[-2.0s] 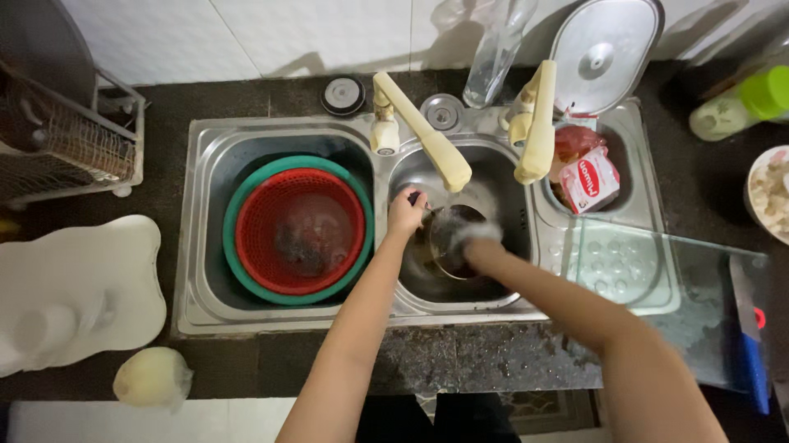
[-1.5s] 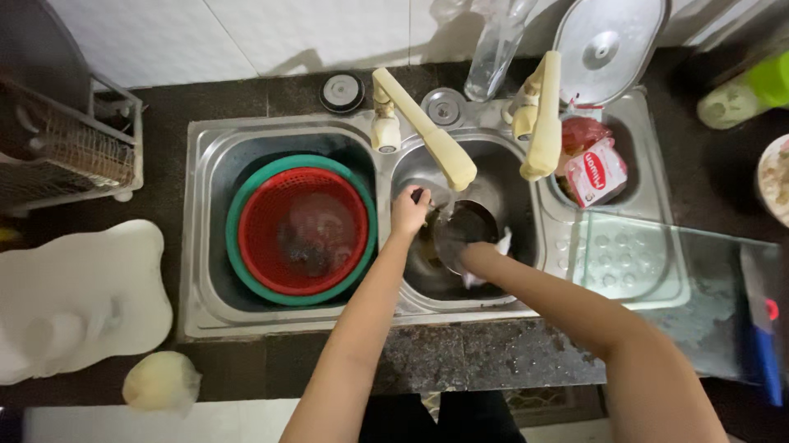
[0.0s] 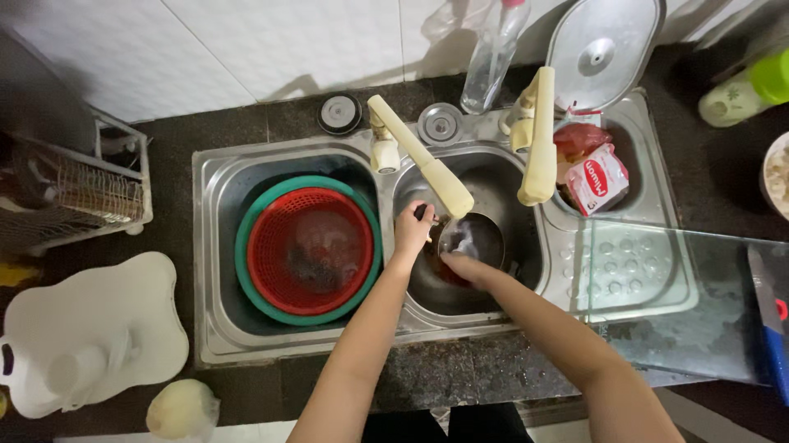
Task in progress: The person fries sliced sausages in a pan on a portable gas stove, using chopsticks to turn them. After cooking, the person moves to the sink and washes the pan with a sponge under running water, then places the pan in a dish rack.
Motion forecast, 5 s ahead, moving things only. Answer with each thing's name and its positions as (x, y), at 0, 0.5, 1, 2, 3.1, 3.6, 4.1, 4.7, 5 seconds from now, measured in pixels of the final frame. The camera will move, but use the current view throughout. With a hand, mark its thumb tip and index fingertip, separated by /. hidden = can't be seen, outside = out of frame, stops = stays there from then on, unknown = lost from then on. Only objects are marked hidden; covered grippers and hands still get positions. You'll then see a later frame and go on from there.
small gold pot with black handles: (469, 249) (466, 247) (469, 247) (470, 248) (479, 257) (478, 264) (492, 266) (473, 274) (483, 269)
red scrubbing sponge: (451, 271) (442, 252) hidden hidden (453, 267) (460, 270) (467, 273) (488, 242) (500, 227)
left hand: (431, 207)/(427, 206) (430, 207)/(427, 206) (435, 203)/(430, 202) (436, 204)/(434, 204) (442, 210)/(437, 209) (445, 218)/(443, 218) (455, 211)/(460, 217) (445, 219)/(461, 220) (475, 236)/(467, 229)
right hand: (439, 248)/(431, 258) (443, 228)/(431, 232) (477, 226)/(475, 218) (470, 239)/(470, 237) (447, 258)/(441, 260) (486, 261)/(487, 251) (460, 261)/(454, 261) (452, 198)/(450, 197) (506, 203)/(517, 202)

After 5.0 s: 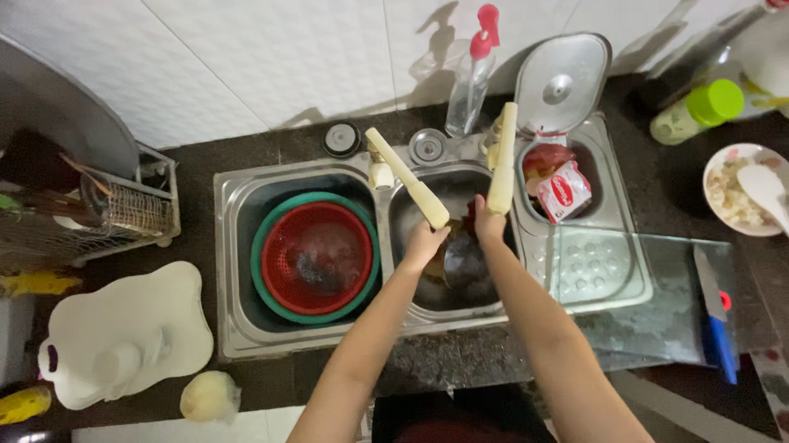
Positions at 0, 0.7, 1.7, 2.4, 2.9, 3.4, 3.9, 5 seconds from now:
small gold pot with black handles: (459, 256) (484, 251) (484, 310) (448, 269) (422, 250) (386, 254) (348, 259) (447, 264)
red scrubbing sponge: (472, 217) (517, 256) (495, 270) (493, 252) (490, 239) (459, 232) (427, 226) (442, 142)
left hand: (450, 226)/(442, 220) (469, 276)/(481, 269) (484, 270)/(469, 252) (408, 239)/(416, 241) (361, 266)/(388, 241) (324, 274)/(358, 241) (282, 285)/(308, 255) (457, 230)/(452, 218)
right hand: (477, 194)/(487, 193) (520, 255)/(527, 246) (481, 278)/(499, 264) (450, 215)/(451, 212) (506, 228)/(494, 225) (440, 232)/(445, 230) (411, 232)/(421, 230) (452, 219)/(458, 205)

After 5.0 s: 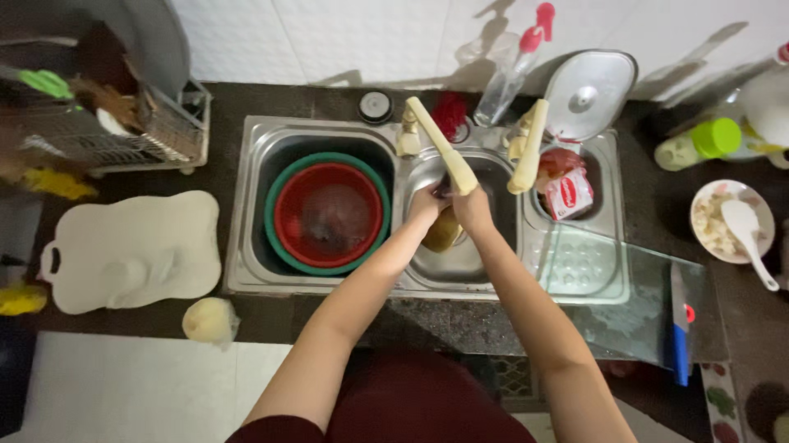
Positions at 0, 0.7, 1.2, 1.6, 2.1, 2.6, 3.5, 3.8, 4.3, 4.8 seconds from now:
small gold pot with black handles: (441, 224) (463, 211) (466, 225) (501, 222) (482, 210) (482, 227) (477, 211) (488, 232) (497, 238) (474, 229)
cream faucet knob: (408, 144) (408, 144) (408, 144) (408, 144) (408, 144) (408, 144) (408, 144) (417, 147) (423, 151) (425, 135)
left hand: (456, 191)/(452, 183) (420, 184)/(426, 182) (450, 187)/(452, 188) (470, 184)/(453, 181) (433, 179)/(446, 182) (454, 171)/(462, 173) (424, 167)/(422, 161) (408, 143)/(420, 149) (432, 158)/(413, 156) (426, 221)/(428, 219)
right hand: (454, 181)/(460, 171) (531, 219)/(522, 210) (499, 252)/(481, 245) (559, 256)/(547, 253) (530, 262)/(535, 262) (466, 210)/(471, 190) (527, 215)/(515, 209) (556, 232)/(538, 226) (564, 249)/(555, 257) (540, 219)/(518, 218)

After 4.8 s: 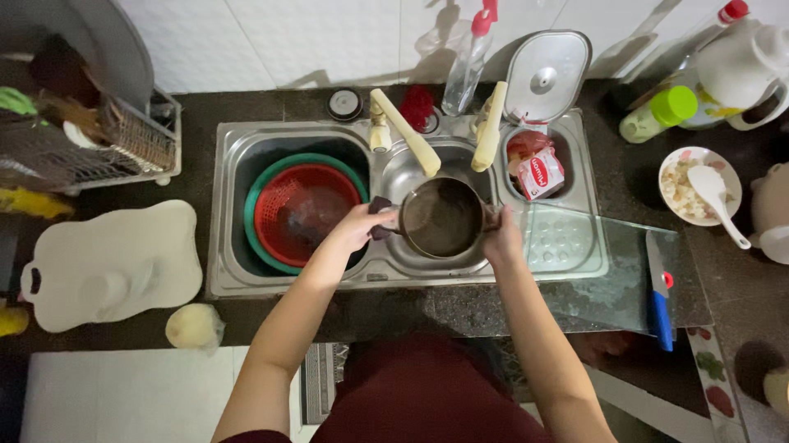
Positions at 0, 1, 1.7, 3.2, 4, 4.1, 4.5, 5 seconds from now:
small gold pot with black handles: (441, 218) (261, 173) (321, 245) (370, 268) (368, 386) (368, 386) (368, 386) hidden
left hand: (392, 212)/(395, 211) (268, 222)/(283, 208) (308, 278)/(301, 268) (376, 291)/(386, 280) outside outside outside outside
right hand: (506, 203)/(485, 204) (356, 206)/(361, 185) (437, 303)/(433, 288) (451, 356)/(436, 352) outside/(498, 424) outside outside outside

